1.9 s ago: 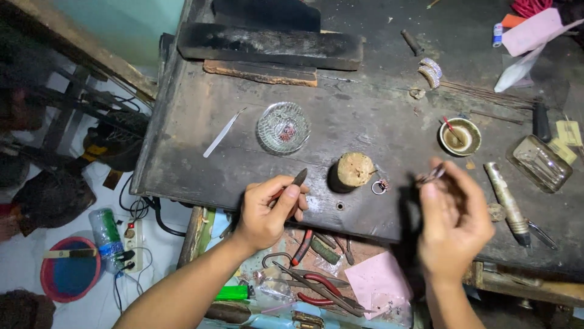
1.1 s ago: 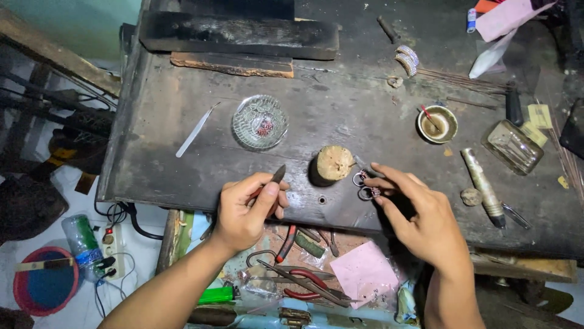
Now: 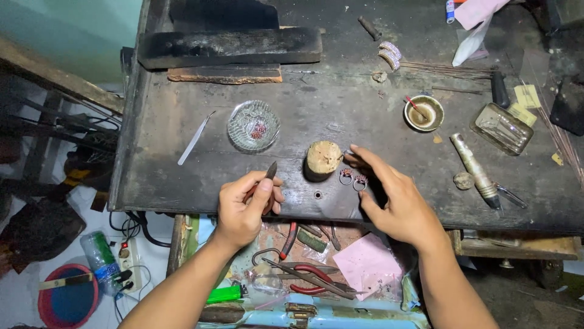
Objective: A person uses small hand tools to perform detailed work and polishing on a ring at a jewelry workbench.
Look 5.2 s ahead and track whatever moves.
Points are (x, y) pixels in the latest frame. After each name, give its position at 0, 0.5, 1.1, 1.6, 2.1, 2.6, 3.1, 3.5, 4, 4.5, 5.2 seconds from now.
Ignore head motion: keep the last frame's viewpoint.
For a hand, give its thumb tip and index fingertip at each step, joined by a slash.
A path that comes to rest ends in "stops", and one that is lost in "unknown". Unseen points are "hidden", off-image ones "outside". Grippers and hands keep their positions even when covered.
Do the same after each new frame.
small red-handled pliers: (264, 183) (265, 182) (254, 178) (248, 175) (242, 171) (234, 163) (197, 160) (199, 158) (199, 161) stops
round cut-glass dish: (254, 126) (254, 126) (254, 126) (254, 124) (262, 157) (263, 164) stops
left hand: (269, 180)/(282, 187) (269, 181)/(282, 187) (262, 176)/(271, 177) (252, 148)/(236, 133) (266, 185)/(257, 173) (238, 159)/(240, 155) (209, 150)/(213, 149) (210, 149)/(215, 150) stops
right hand: (366, 195)/(355, 148) (367, 193)/(356, 144) (371, 195)/(361, 143) (368, 184)/(365, 146) (357, 188)/(351, 158) (338, 195)/(330, 177) (262, 176)/(269, 167) (259, 166)/(267, 159) (264, 171)/(264, 173) (257, 175)/(257, 173) (259, 180)/(252, 155)

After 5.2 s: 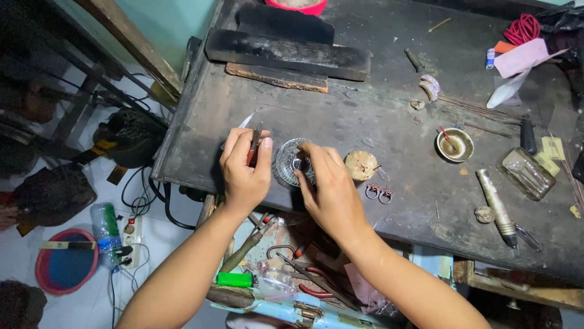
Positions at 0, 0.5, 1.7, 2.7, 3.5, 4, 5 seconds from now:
small red-handled pliers: (254, 146) (254, 145) (331, 221) (336, 211) (328, 206) stops
ring with ornate copper setting: (300, 163) (302, 162) (374, 205) (361, 209) (353, 191) stops
left hand: (266, 137)/(269, 137) (265, 138)/(268, 137) (343, 224)/(354, 220) (349, 213)/(352, 214) (343, 195)/(339, 208) stops
right hand: (299, 173)/(299, 149) (300, 171)/(303, 150) (368, 217)/(393, 196) (359, 225)/(377, 212) (354, 203)/(366, 205) (355, 199)/(364, 200) (352, 202)/(362, 194)

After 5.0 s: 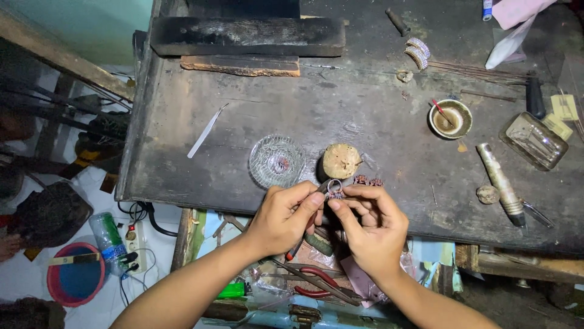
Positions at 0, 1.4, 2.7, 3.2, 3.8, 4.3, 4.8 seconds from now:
small red-handled pliers: (306, 212) (307, 214) (307, 212) (307, 213) (304, 194) (294, 207) (301, 204)
ring with ornate copper setting: (334, 190) (334, 189) (334, 190) (333, 189) (353, 198) (352, 203) (327, 210)
left hand: (321, 197)/(317, 217) (321, 198)/(317, 216) (320, 193)/(321, 217) (320, 193)/(322, 218) (306, 190)/(319, 183) (309, 208)/(314, 202) (319, 214)/(324, 207)
right hand: (336, 204)/(346, 193) (334, 203)/(344, 195) (335, 200)/(347, 194) (334, 201)/(346, 195) (349, 215)/(384, 204) (347, 220)/(381, 205) (330, 230)/(355, 217)

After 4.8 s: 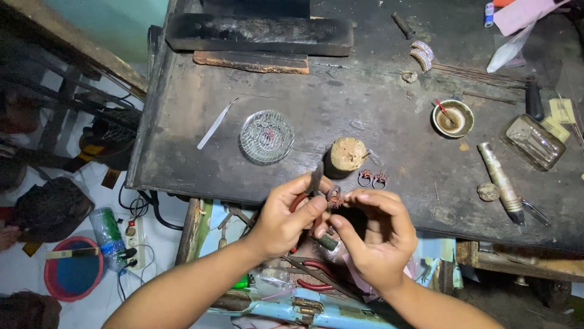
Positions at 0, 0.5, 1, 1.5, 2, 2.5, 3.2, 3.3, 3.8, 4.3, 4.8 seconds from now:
small red-handled pliers: (308, 192) (321, 198) (312, 196) (314, 198) (313, 197) (313, 197) (313, 202) (315, 206) (319, 205) stops
ring with ornate copper setting: (334, 197) (341, 205) (353, 202) (350, 200) (348, 200) (347, 199) (348, 201) (349, 201) (353, 194) (357, 193) (352, 191)
left hand: (326, 201)/(331, 195) (332, 206)/(345, 205) (321, 197)/(331, 202) (322, 197)/(329, 203) (322, 197)/(326, 206) (321, 199)/(326, 204) (320, 201)/(325, 206) (323, 206)/(326, 214) (326, 206)/(330, 208) (327, 207)/(329, 206) (329, 204)/(333, 212)
right hand: (336, 217)/(361, 204) (338, 217)/(353, 212) (352, 215)/(372, 209) (349, 215)/(372, 206) (347, 214)/(371, 201) (346, 214)/(370, 200) (352, 214)/(365, 201) (354, 214)/(362, 203) (366, 200)/(363, 190) (374, 195)/(363, 184) (355, 199)/(360, 188)

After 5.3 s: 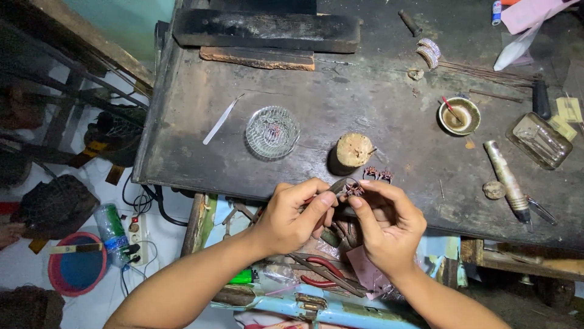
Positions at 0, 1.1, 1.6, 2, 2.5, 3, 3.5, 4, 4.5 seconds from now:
small red-handled pliers: (325, 197) (325, 198) (323, 197) (325, 197) (238, 128) (221, 113) (233, 116) (235, 115) (273, 154)
round cut-glass dish: (272, 133) (272, 133) (272, 133) (272, 133) (273, 132) (270, 131) (271, 131) (274, 132) (303, 183)
ring with ornate copper setting: (352, 188) (354, 186) (364, 189) (361, 189) (435, 140) (400, 174) (401, 182) stops
left hand: (333, 197)/(332, 212) (329, 195)/(332, 212) (328, 194)/(332, 209) (329, 196)/(332, 208) (262, 130)/(256, 127) (245, 118)/(237, 112) (252, 128)/(246, 123) (249, 128)/(248, 120) (288, 164)/(288, 159)
right hand: (356, 198)/(364, 186) (358, 198)/(367, 186) (364, 200)/(376, 195) (362, 200)/(384, 190) (431, 147)/(441, 134) (413, 177)/(408, 159) (415, 174)/(398, 162) (416, 170)/(406, 162) (350, 199)/(359, 184)

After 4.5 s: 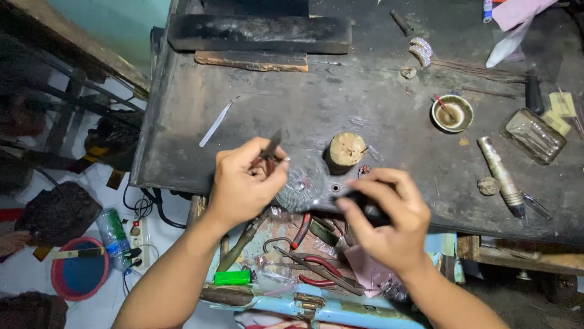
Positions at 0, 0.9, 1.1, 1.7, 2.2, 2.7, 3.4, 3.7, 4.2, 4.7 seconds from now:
small red-handled pliers: (267, 155) (283, 173) (282, 170) (210, 112) (203, 110) (323, 200) (317, 201) (318, 200) (317, 195) (317, 191)
round cut-glass dish: (297, 183) (317, 204) (319, 203) (260, 128) (253, 122) stops
ring with ornate copper setting: hidden (326, 206) (342, 207) (363, 224) (374, 228) (365, 191) (347, 190) (346, 187) (343, 181) (342, 176)
left hand: (283, 164)/(282, 160) (301, 185)/(298, 184) (303, 184)/(297, 184) (235, 116)/(228, 120) (221, 110)/(217, 108) (331, 202)/(341, 203) (331, 198)/(338, 201) (330, 194)/(336, 199) (330, 187)/(330, 202) (329, 182)/(325, 203)
right hand: (344, 198)/(352, 183) (329, 214)/(329, 199) (339, 213)/(345, 202) (361, 233)/(375, 224) (374, 243)/(387, 225) (360, 206)/(385, 193) (343, 206)/(360, 195) (344, 202)/(360, 192) (341, 196)/(357, 186) (339, 192)/(353, 181)

